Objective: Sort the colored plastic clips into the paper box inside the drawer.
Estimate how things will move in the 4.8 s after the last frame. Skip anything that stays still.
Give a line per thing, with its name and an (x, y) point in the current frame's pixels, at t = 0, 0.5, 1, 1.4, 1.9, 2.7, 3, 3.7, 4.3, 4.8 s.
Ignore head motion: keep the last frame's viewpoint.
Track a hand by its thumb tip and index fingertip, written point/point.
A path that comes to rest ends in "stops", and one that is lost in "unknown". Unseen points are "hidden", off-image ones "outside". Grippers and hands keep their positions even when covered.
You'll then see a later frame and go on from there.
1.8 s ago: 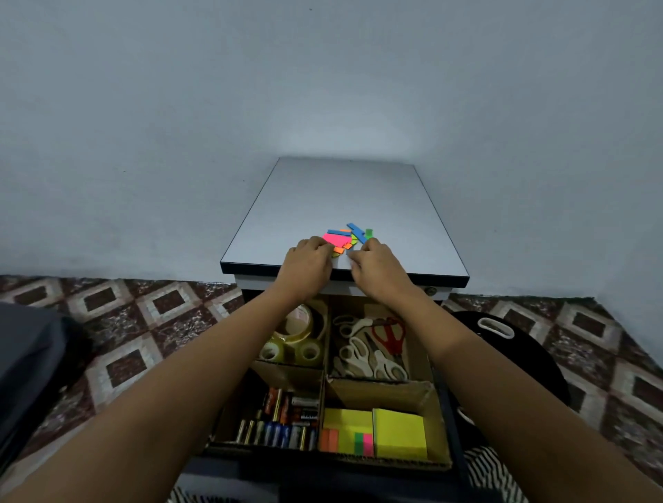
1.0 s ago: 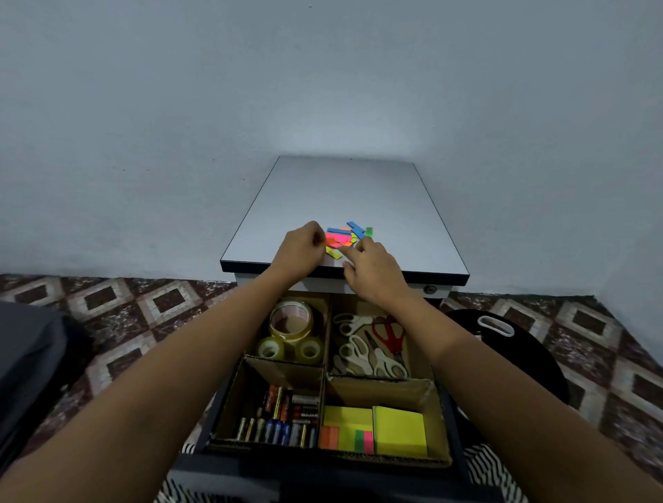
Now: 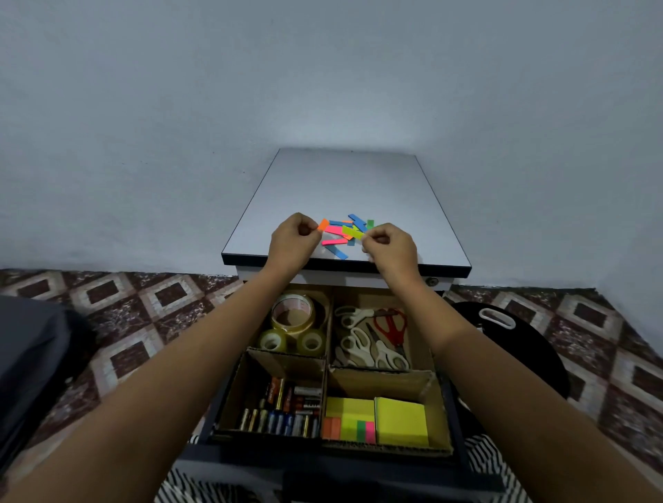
orange plastic clip: (322, 225) (320, 332) (325, 360) (326, 361) (325, 361) (348, 378) (347, 381) (354, 428) stops
yellow plastic clip: (353, 232) (351, 356) (349, 422) (348, 427) (347, 427) stops
left hand: (319, 229)/(316, 229) (317, 336)/(316, 337) (322, 364)/(321, 362) (324, 363)/(322, 363) (322, 363)/(321, 363) (343, 377)/(347, 377) (334, 365)/(339, 363) (269, 346)/(266, 330) stops
right hand: (365, 238)/(363, 236) (363, 347)/(362, 347) (351, 415)/(348, 417) (346, 413)/(344, 414) (348, 421)/(346, 419) (353, 375)/(350, 362) (355, 375)/(352, 373) (357, 412)/(353, 417) (361, 417)/(353, 420) (357, 405)/(350, 411)

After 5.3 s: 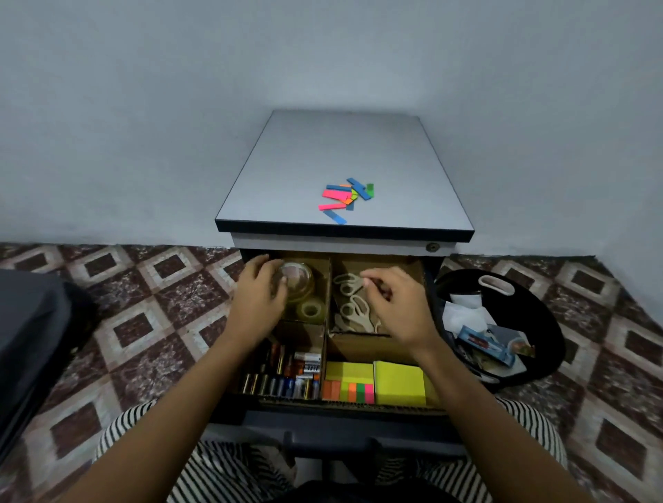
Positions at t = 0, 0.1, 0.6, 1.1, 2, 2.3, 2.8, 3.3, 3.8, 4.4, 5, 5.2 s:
pink plastic clip: (333, 206) (333, 206) (338, 202) (332, 212) (336, 298) (335, 318) (334, 319) (333, 319) (334, 318) (356, 332) (370, 382) (370, 388)
blue plastic clip: (335, 217) (335, 217) (339, 215) (341, 219) (360, 350) (368, 385) (361, 387) stops
left hand: (284, 278)/(280, 258) (298, 259)/(298, 242) (329, 216)/(330, 195) (313, 233)/(320, 217) (323, 302)/(330, 296) (324, 321)/(330, 315) (322, 321)/(329, 315) (323, 322)/(329, 316) (324, 321)/(331, 314) (344, 335)/(352, 325) (273, 305)/(276, 299) (285, 312)/(286, 311)
right hand: (366, 279)/(360, 273) (367, 252)/(362, 245) (346, 227)/(341, 211) (354, 221)/(351, 218) (370, 332)/(361, 338) (372, 369)/(359, 374) (364, 373)/(355, 370) (357, 380)/(359, 372) (354, 367)/(355, 371) (365, 331)/(360, 325) (373, 370)/(375, 375) (375, 379)/(376, 386)

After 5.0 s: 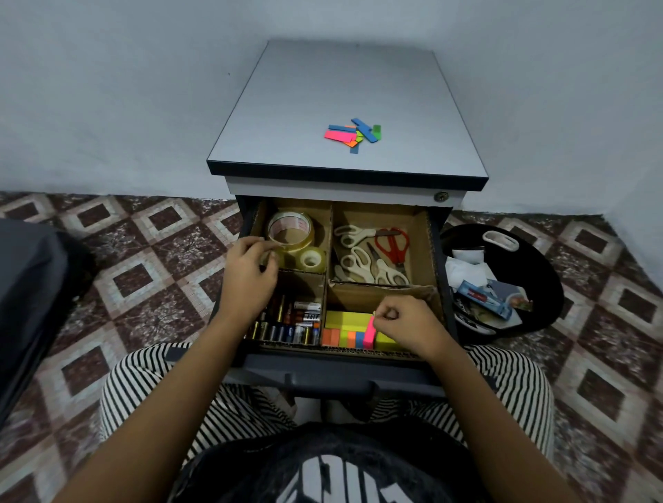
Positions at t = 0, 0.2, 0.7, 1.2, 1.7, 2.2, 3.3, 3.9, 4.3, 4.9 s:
pink plastic clip: (339, 136) (339, 136) (339, 136) (339, 136) (339, 136) (345, 137) (348, 133) (321, 258) (315, 272) (316, 273)
blue plastic clip: (354, 148) (354, 148) (354, 148) (354, 148) (354, 148) (354, 153) (365, 163) (344, 294) (333, 331) (329, 334)
left hand: (271, 256)/(275, 249) (284, 263)/(285, 262) (285, 270)/(289, 268) (282, 267)/(288, 265) (306, 232)/(310, 224) (341, 153)/(341, 133) (340, 137)/(339, 130) (318, 269)/(320, 271) (312, 281)/(315, 281) (314, 281)/(317, 281)
right hand: (373, 321)/(375, 326) (374, 330)/(375, 336) (370, 332)/(368, 331) (367, 322)/(364, 328) (379, 214)/(373, 214) (354, 163)/(353, 149) (375, 162)/(372, 160) (351, 281)/(349, 281) (337, 316)/(333, 316) (339, 314)/(333, 313)

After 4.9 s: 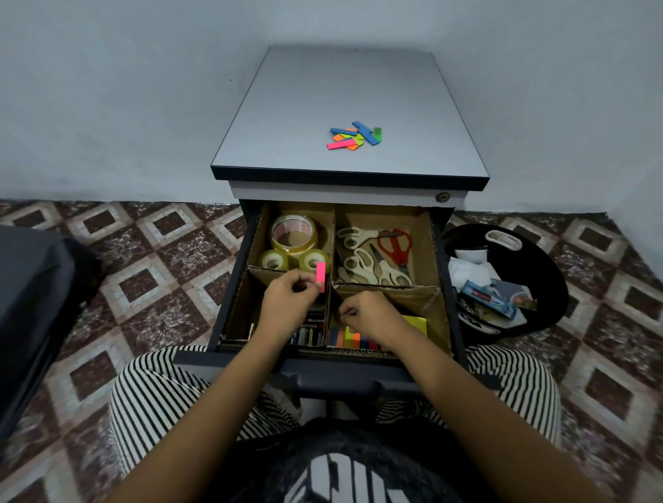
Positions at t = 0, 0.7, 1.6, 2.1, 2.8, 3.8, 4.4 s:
pink plastic clip: (320, 275) (321, 276) (344, 298) (343, 336) stops
left hand: (318, 282)/(321, 283) (320, 284)/(324, 285) (305, 262)/(309, 249) (264, 254)/(247, 232) (264, 254)/(250, 233) (264, 254)/(251, 233) (324, 178)/(329, 167)
right hand: (343, 315)/(337, 315) (341, 324)/(338, 321) (351, 289)/(349, 289) (349, 322)/(342, 325) (346, 328)/(343, 325) (342, 306)/(341, 314) (373, 173)/(369, 169)

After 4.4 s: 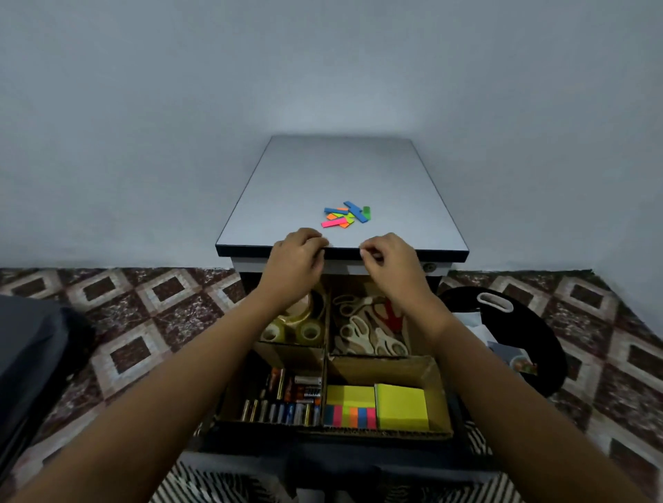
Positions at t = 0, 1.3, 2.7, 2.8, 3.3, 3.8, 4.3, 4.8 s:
pink plastic clip: (334, 222) (336, 224) (329, 338) (328, 338) (328, 338) (329, 338) (329, 338) (350, 352)
blue plastic clip: hidden (338, 231) (350, 401) (351, 400) (347, 411) (346, 413) stops
left hand: (319, 254)/(323, 243) (328, 226)/(327, 224) (319, 342)/(324, 342) (319, 342)/(324, 341) (319, 341)/(323, 341) (319, 342)/(321, 339) (320, 342)/(323, 339) (337, 356)/(343, 350)
right hand: (363, 249)/(360, 245) (352, 218)/(348, 218) (354, 387)/(345, 381) (355, 386)/(345, 381) (352, 401)/(344, 393) (352, 397)/(349, 394) (352, 399)/(346, 403) (360, 354)/(355, 340)

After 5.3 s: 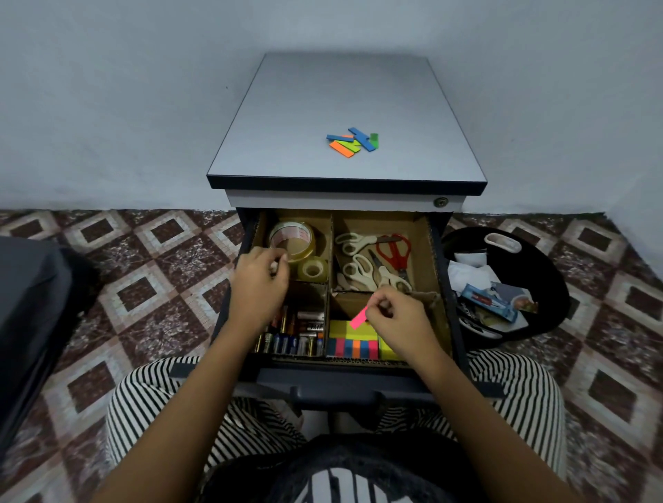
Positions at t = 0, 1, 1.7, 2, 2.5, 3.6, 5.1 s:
pink plastic clip: (360, 317) (358, 347) stops
orange plastic clip: (342, 149) (342, 149) (342, 149) (342, 149) (342, 149) (344, 164) (324, 192)
yellow plastic clip: (349, 146) (349, 146) (349, 146) (349, 146) (349, 146) (350, 152) (367, 178)
left hand: (283, 256)/(285, 253) (272, 266)/(264, 251) (273, 266)/(266, 255) (272, 266)/(265, 253) (300, 232)/(301, 221) (344, 175)/(341, 167) (311, 182)/(317, 182)
right hand: (367, 308)/(367, 312) (362, 340)/(354, 335) (353, 350)/(354, 340) (353, 331)/(354, 331) (370, 234)/(368, 242) (359, 159)/(359, 150) (379, 186)/(371, 192)

